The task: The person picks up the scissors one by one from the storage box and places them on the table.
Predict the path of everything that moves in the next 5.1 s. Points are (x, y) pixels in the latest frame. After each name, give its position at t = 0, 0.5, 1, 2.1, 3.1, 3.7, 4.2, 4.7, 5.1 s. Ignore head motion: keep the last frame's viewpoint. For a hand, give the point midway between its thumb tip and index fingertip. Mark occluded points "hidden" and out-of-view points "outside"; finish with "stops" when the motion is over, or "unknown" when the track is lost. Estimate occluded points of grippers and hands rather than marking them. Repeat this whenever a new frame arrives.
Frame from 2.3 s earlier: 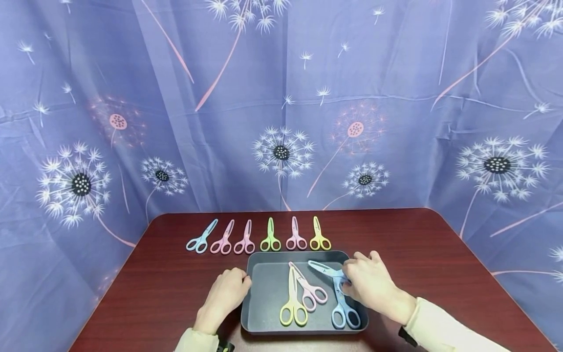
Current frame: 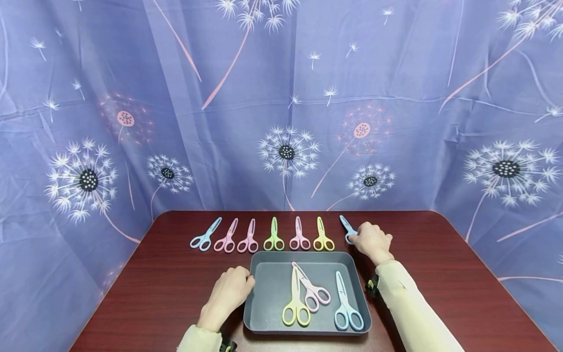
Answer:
right hand: (358, 241) (355, 241) (352, 243) (353, 239) (337, 249) (322, 287) (319, 299) (321, 297) (327, 300)

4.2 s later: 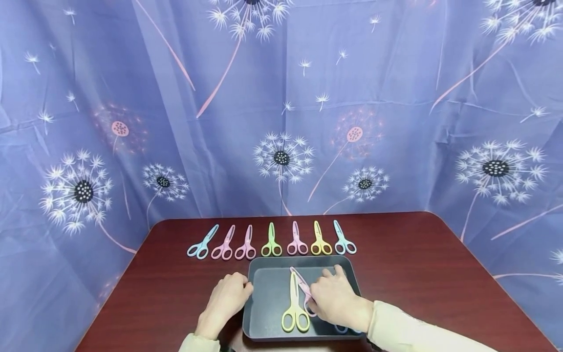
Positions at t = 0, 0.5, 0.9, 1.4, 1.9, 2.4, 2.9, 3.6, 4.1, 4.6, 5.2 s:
pink scissors: (305, 288) (305, 288) (306, 290) (309, 293) (312, 289) (322, 271) (328, 255) (353, 231) (366, 227) stops
right hand: (317, 303) (319, 301) (325, 304) (328, 302) (330, 295) (338, 279) (345, 263) (367, 240) (379, 236) (378, 239) (376, 240)

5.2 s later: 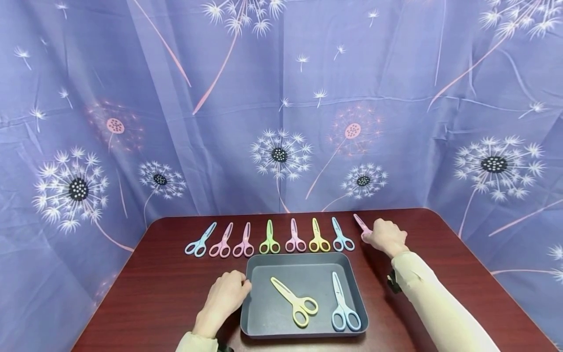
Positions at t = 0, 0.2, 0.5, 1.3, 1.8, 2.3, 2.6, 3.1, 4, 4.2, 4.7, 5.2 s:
right hand: (374, 237) (371, 238) (370, 238) (369, 241) (369, 241) (369, 237) (369, 235) (357, 237) (318, 274) (315, 286) (307, 309) (307, 313)

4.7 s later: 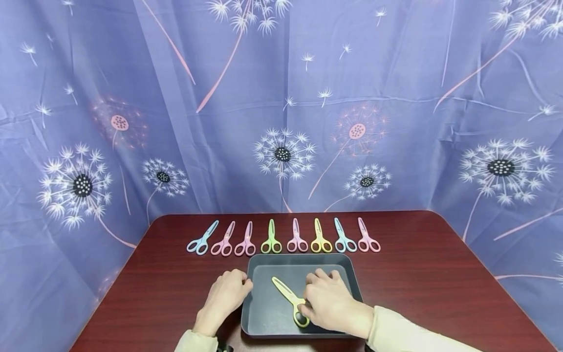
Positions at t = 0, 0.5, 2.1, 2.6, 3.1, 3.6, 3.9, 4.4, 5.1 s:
yellow scissors: (296, 301) (296, 301) (296, 300) (297, 293) (317, 267) (343, 238) (361, 223) (391, 224) (390, 229)
right hand: (308, 310) (308, 313) (312, 311) (314, 303) (332, 278) (360, 251) (373, 236) (400, 235) (399, 238)

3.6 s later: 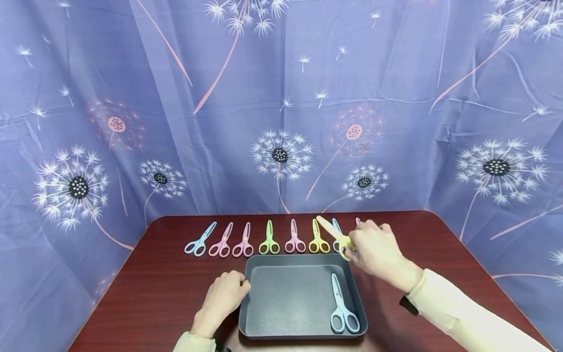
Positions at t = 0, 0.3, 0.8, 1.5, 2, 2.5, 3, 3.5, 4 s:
yellow scissors: (340, 239) (358, 224) (389, 223) (388, 229) (386, 231) (385, 233) stops
right hand: (357, 251) (370, 236) (397, 235) (396, 238) (394, 242) (393, 242) (392, 246) (392, 246) (391, 240)

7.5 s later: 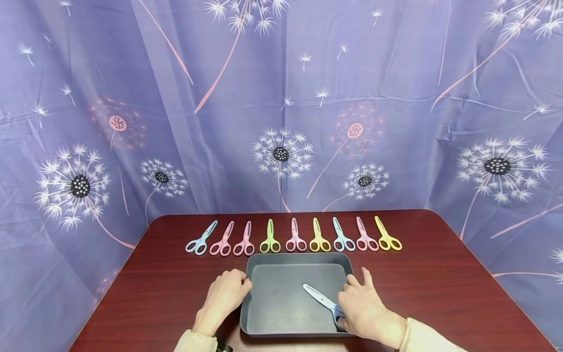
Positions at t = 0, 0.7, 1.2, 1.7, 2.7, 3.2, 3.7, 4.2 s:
light blue scissors: (331, 305) (334, 294) (351, 259) (374, 239) (405, 226) (406, 228) stops
right hand: (349, 317) (353, 303) (369, 272) (389, 252) (416, 238) (416, 240) stops

